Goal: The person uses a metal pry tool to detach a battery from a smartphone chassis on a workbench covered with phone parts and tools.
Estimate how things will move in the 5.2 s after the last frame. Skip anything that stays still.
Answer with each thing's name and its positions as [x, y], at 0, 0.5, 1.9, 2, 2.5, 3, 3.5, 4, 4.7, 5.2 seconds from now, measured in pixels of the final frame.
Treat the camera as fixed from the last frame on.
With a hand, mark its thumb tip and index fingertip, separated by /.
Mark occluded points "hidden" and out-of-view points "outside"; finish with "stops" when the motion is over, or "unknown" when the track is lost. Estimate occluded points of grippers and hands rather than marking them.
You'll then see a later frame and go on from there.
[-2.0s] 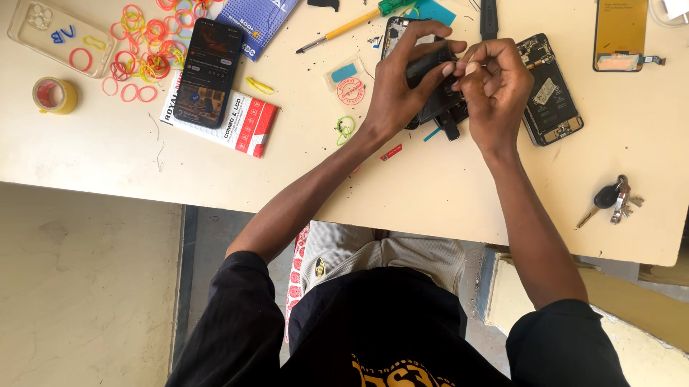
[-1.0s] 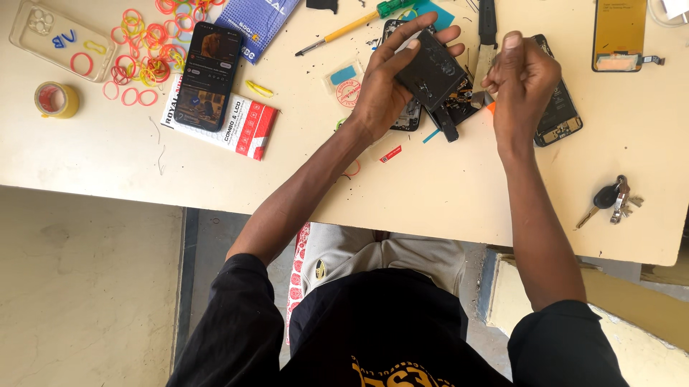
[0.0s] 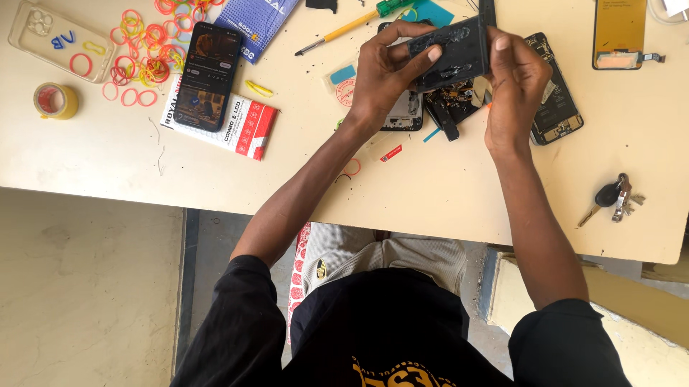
left hand: [437, 54]/[435, 36] [446, 81]/[448, 37] [447, 85]/[448, 50] [448, 85]/[452, 49] [446, 90]/[452, 52] [444, 87]/[448, 50] [450, 88]/[453, 45] [443, 85]/[450, 42] [446, 81]/[451, 43] [446, 69]/[422, 13]
right hand: [490, 41]/[482, 36] [471, 51]/[476, 40] [469, 57]/[473, 51] [471, 57]/[474, 53] [476, 59]/[473, 54] [476, 54]/[476, 50] [479, 51]/[479, 54] [467, 62]/[468, 56] [478, 57]/[479, 58] [469, 59]/[477, 61]

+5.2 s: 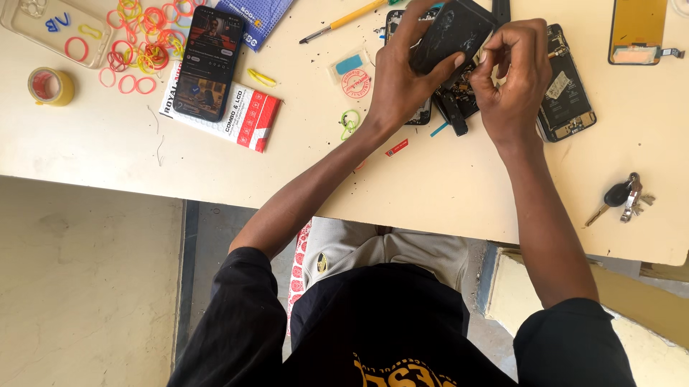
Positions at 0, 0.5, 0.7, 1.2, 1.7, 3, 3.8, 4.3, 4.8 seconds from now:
black phone battery with orange tab: [452, 40] [450, 38] [451, 40] [465, 35] [473, 44] [483, 45] [479, 50] [471, 46] [475, 50]
left hand: [461, 59]/outside [454, 63]/[460, 15] [442, 61]/[461, 9] [451, 59]/[464, 8] [460, 69]/[472, 17] [467, 70]/[479, 14] [468, 76]/[476, 20] [461, 69]/[467, 13] [461, 73]/[468, 20]
right hand: [485, 49]/[493, 51] [498, 55]/[502, 58] [531, 49]/[518, 56] [488, 43]/[480, 22] [487, 54]/[489, 36] [490, 46]/[495, 37] [497, 32]/[489, 36] [491, 45]/[486, 37] [501, 42]/[490, 43]

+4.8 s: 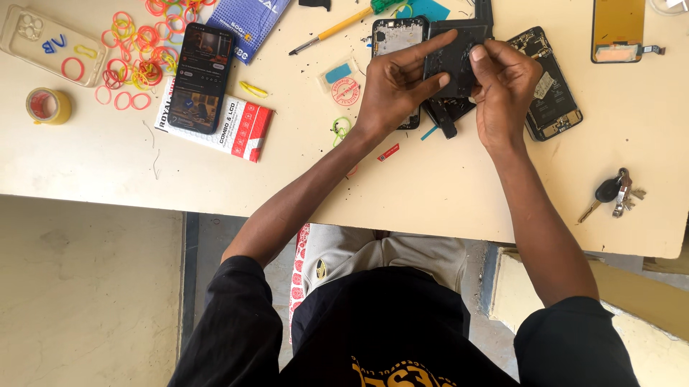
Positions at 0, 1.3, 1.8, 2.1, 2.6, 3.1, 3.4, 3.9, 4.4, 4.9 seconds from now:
black phone battery with orange tab: [454, 59] [465, 63] [468, 68] [456, 64] [465, 70] [448, 60] [455, 66] [454, 68] [471, 53] [458, 58]
left hand: [442, 81]/[446, 31] [453, 86]/[461, 37] [454, 91]/[464, 43] [445, 83]/[453, 35] [453, 91]/[463, 45] [439, 79]/[445, 32] [443, 89]/[441, 17] [442, 73]/[443, 44] [440, 71]/[445, 44] [435, 70]/[441, 34]
right hand: [478, 51]/[468, 52] [481, 44]/[479, 61] [481, 42]/[488, 75] [475, 52]/[470, 62] [485, 41]/[486, 75] [456, 66]/[459, 52] [458, 59]/[464, 57] [496, 40]/[480, 68] [499, 41]/[490, 55] [463, 57]/[480, 41]

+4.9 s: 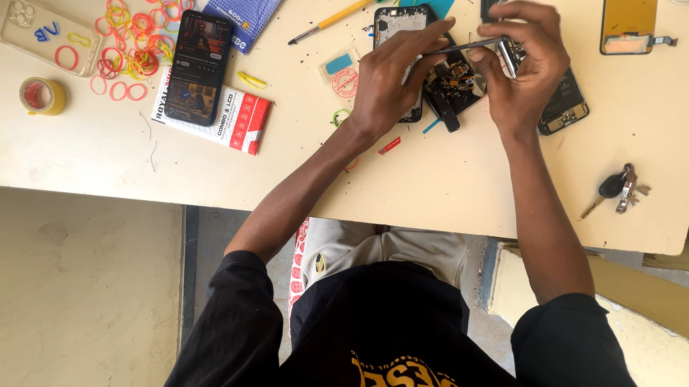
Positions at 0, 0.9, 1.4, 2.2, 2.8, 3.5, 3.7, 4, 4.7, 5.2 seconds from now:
black phone battery with orange tab: [463, 47] [458, 24] [457, 27] [455, 30] [451, 25] [428, 10] [428, 9] [429, 12] [430, 17] [429, 18]
left hand: [439, 60]/[446, 21] [424, 40]/[410, 13] [429, 47]/outside [424, 43]/[418, 2] [419, 39]/[411, 0] [406, 28]/outside [405, 29]/outside [405, 29]/outside [407, 32]/outside [405, 34]/[395, 5]
right hand: [469, 45]/[487, 29] [450, 73]/[458, 52] [450, 64]/[448, 56] [442, 71]/[454, 70] [441, 74]/[451, 75] [437, 81]/[449, 78] [434, 86]/[445, 81] [435, 88]/[444, 85] [426, 110]/[435, 106] [447, 110]/[446, 110]

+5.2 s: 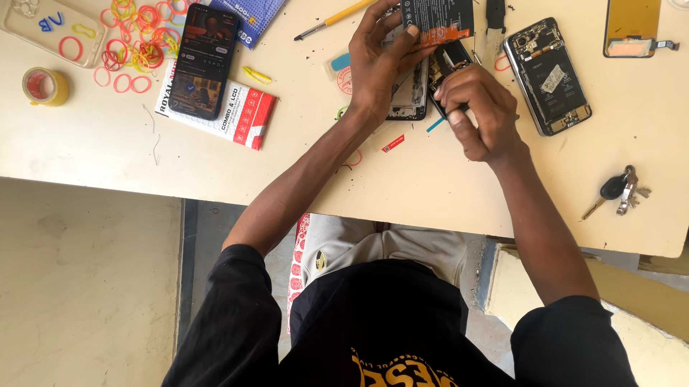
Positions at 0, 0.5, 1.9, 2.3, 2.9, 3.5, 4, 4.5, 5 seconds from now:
black phone battery with orange tab: [437, 16] [452, 44] [457, 61] [456, 63] [463, 73] [457, 64] [456, 64] [456, 64] [456, 73]
left hand: [412, 32]/[403, 2] [445, 54]/[431, 36] [461, 72]/[450, 52] [462, 76]/[449, 53] [466, 86]/[456, 59] [460, 75]/[449, 46] [461, 75]/[450, 45] [462, 73]/[451, 45] [463, 81]/[454, 54]
right hand: [454, 108]/[452, 109] [477, 48]/[475, 22] [489, 41]/[482, 46] [489, 41]/[479, 49] [502, 33]/[487, 60] [492, 44]/[483, 45] [495, 42]/[487, 45] [492, 46]/[488, 49] [497, 37]/[493, 58]

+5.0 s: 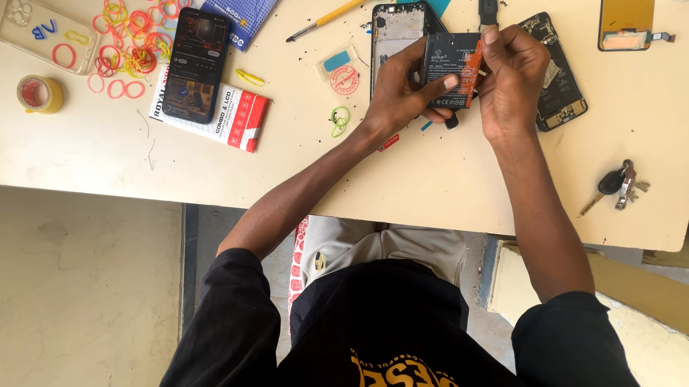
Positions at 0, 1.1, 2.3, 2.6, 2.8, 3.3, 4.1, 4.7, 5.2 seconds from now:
black phone battery with orange tab: [451, 71] [456, 61] [463, 58] [472, 51] [482, 41] [480, 45] [481, 52] [496, 43] [485, 46]
left hand: [457, 79]/[449, 52] [447, 69]/[445, 58] [434, 47]/[436, 61] [433, 53]/[445, 49] [430, 65]/[456, 42] [442, 51]/[453, 45] [444, 57]/[440, 69] [444, 65]/[456, 48] [429, 52]/[428, 47]
right hand: [491, 35]/[488, 56] [463, 49]/[478, 48] [457, 57]/[466, 61] [469, 51]/[478, 56] [485, 42]/[493, 49] [483, 44]/[491, 54] [483, 50]/[490, 59] [496, 42]/[503, 46] [482, 44]/[488, 47]

